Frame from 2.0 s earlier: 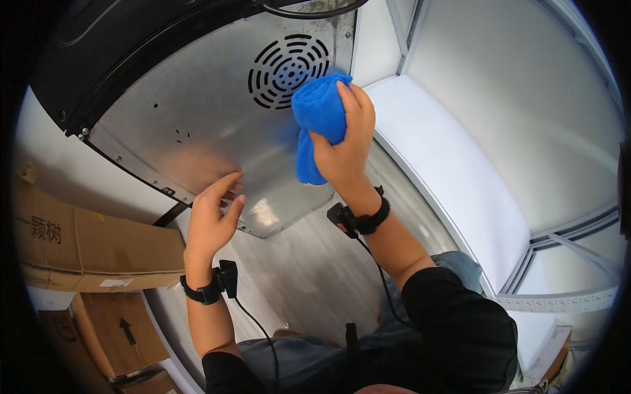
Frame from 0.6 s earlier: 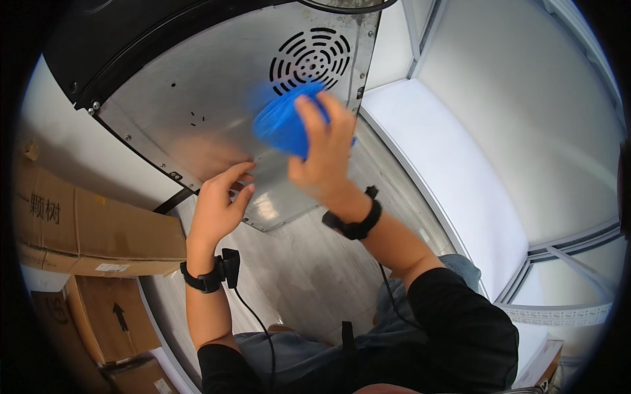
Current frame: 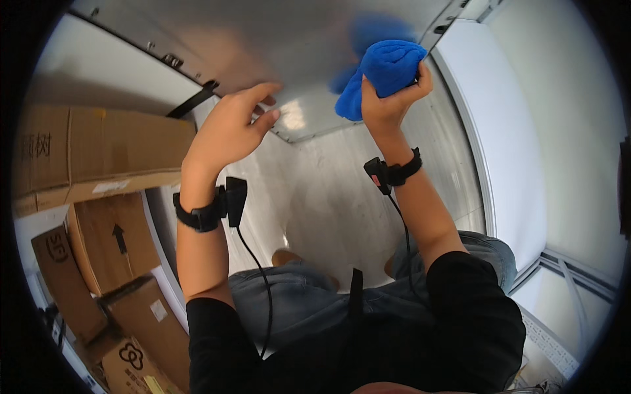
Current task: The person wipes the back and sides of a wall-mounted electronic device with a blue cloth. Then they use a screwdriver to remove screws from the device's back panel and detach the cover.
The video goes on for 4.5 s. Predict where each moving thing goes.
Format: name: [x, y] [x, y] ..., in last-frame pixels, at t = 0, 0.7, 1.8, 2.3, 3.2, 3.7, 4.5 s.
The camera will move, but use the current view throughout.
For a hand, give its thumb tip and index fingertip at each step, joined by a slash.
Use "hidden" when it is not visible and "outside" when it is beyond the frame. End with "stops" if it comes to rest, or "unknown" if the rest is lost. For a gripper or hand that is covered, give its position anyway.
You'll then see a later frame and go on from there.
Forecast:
folded bright blue cloth: [385, 71] [345, 115] [326, 41] hidden hidden hidden hidden
left hand: [274, 112]/[279, 87] [279, 138]/[279, 122] [217, 83]/[217, 65] [191, 63]/[158, 24] [195, 63]/[164, 10] [192, 61]/[138, 29] [220, 45]/[228, 7]
right hand: [366, 77]/[411, 63] [341, 124]/[367, 107] [313, 59]/[373, 32] unknown

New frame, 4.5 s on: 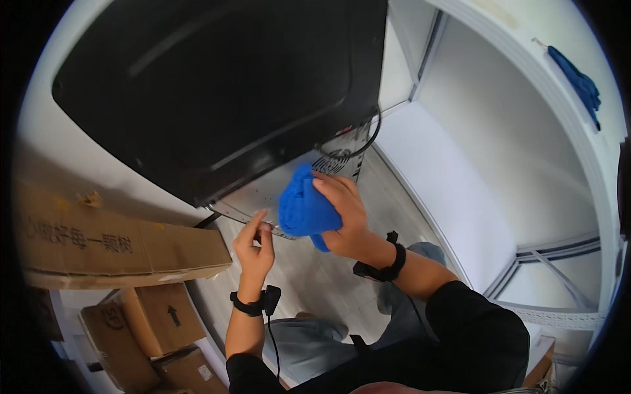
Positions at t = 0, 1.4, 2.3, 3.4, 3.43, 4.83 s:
gray-handled screwdriver: hidden [610, 249] hidden [269, 125] [262, 121] [241, 80]
left hand: [266, 226]/[264, 211] [613, 227]/[599, 204] [604, 232]/[599, 211] [210, 31]/[240, 27] [210, 32]/[240, 27] [208, 23]/[238, 24]
right hand: [320, 214]/[314, 181] [604, 265]/[609, 265] unknown

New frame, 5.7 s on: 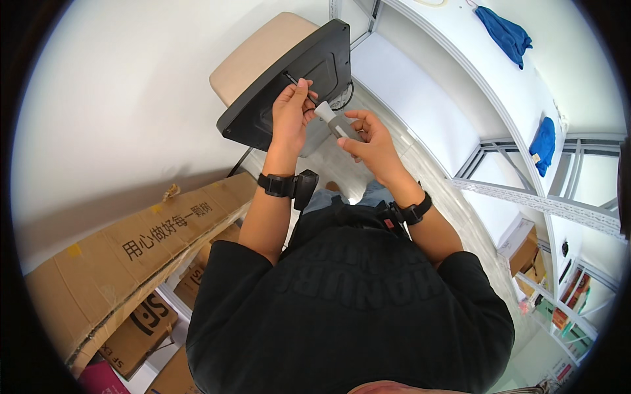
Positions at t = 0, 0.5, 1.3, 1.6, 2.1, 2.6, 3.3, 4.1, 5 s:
gray-handled screwdriver: [329, 116] [331, 120] [335, 120] [336, 121] [336, 122] [341, 123] [385, 132] [512, 124] [518, 120]
small dark screw: hidden hidden hidden hidden hidden hidden [337, 81] hidden [512, 74]
left hand: [301, 82]/[311, 84] [303, 84]/[311, 82] [306, 82]/[310, 80] [304, 82]/[309, 78] [303, 82]/[307, 76] [305, 83]/[306, 74] [329, 78]/[341, 75] [504, 70]/[501, 72] [501, 74]/[501, 70]
right hand: [342, 138]/[345, 118] [346, 134]/[338, 120] [343, 140]/[344, 116] [350, 133]/[341, 119] [351, 132]/[341, 121] [353, 138]/[345, 121] [400, 146]/[389, 132] [517, 138]/[512, 127] [523, 132]/[516, 123]

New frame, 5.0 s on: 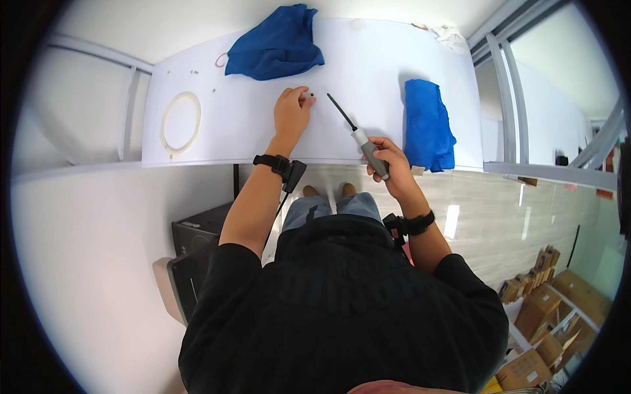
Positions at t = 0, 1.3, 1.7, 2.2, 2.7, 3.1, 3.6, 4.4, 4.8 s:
gray-handled screwdriver: [363, 141] [214, 267] stops
left hand: [311, 99]/[308, 92] [183, 259]/[184, 248] stops
right hand: [377, 152]/[367, 141] [223, 273]/[219, 265] [219, 271]/[216, 263] [217, 269]/[214, 263] [221, 277]/[205, 268] [215, 271]/[212, 264] stops

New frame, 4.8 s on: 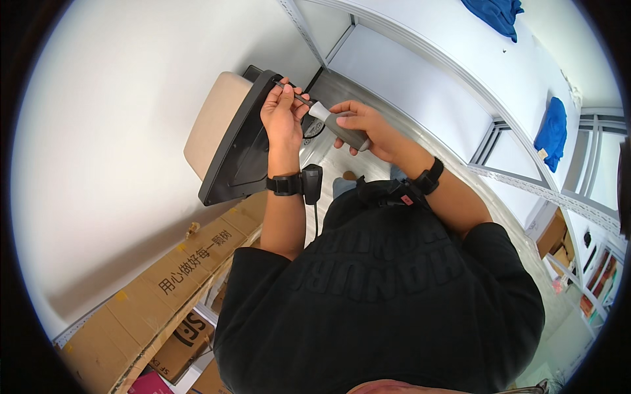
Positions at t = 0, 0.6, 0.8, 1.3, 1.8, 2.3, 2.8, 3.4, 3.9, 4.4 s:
gray-handled screwdriver: [323, 114] [329, 114] [327, 112] [324, 110] [319, 110] [322, 111] [322, 111] [328, 113] [394, 115] [513, 137]
small dark screw: hidden hidden hidden hidden hidden hidden hidden [274, 82] [358, 70] hidden
left hand: [286, 85]/[289, 81] [286, 88]/[288, 78] [283, 88]/[287, 79] [282, 86]/[286, 79] [280, 86]/[284, 79] [282, 83]/[286, 81] [280, 86]/[284, 78] [283, 89]/[284, 79] [334, 73]/[343, 66] [490, 64]/[494, 65]
right hand: [338, 124]/[332, 112] [343, 126]/[336, 112] [343, 124]/[335, 111] [337, 124]/[330, 109] [337, 119]/[326, 107] [332, 135]/[329, 103] [336, 126]/[328, 110] [342, 128]/[334, 111] [414, 129]/[400, 114] [521, 151]/[511, 136]

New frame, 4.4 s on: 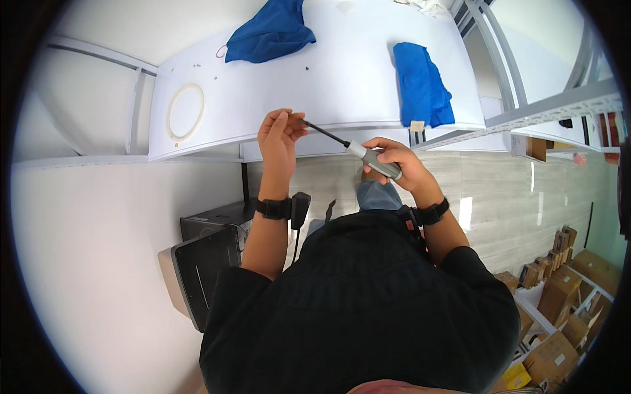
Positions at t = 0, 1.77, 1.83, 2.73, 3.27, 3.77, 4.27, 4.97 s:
gray-handled screwdriver: [360, 152] [250, 270] [246, 281] [237, 323] stops
left hand: [282, 116]/[288, 110] [216, 276]/[217, 265] [214, 288]/[215, 278] [210, 318]/[210, 309] stops
right hand: [380, 155]/[363, 147] [260, 270]/[250, 264] [255, 284]/[246, 278] [243, 329]/[238, 322] [244, 329]/[239, 322] [242, 330]/[238, 322] [243, 335]/[234, 324] [240, 336]/[235, 326]

